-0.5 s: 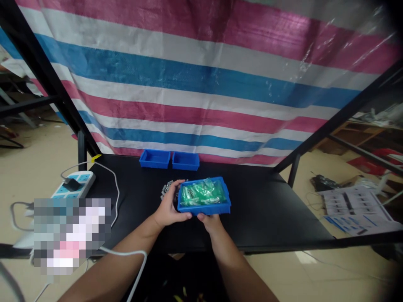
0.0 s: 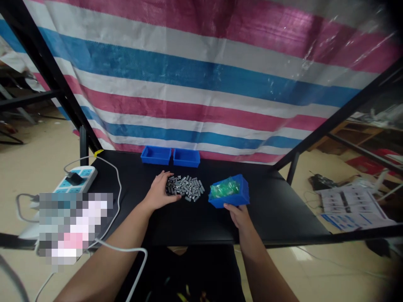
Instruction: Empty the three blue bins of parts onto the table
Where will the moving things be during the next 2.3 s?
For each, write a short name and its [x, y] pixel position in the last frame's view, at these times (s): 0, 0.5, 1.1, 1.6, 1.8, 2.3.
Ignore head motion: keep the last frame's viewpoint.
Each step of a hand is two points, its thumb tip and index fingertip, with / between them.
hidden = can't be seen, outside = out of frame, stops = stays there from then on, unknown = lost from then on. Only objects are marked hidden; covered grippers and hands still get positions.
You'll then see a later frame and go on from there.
blue plastic bin: [229, 192] [214, 185] [226, 172] [226, 164] [224, 163] [220, 163]
bunch of green parts packets: [225, 189] [192, 191] stops
left hand: [179, 198]/[174, 175] [182, 208]/[179, 178] stops
right hand: [224, 204]/[227, 191] [211, 200]/[218, 175] [229, 178]/[232, 169] [230, 164]/[238, 163] [229, 164]/[240, 164] [223, 168]/[231, 164]

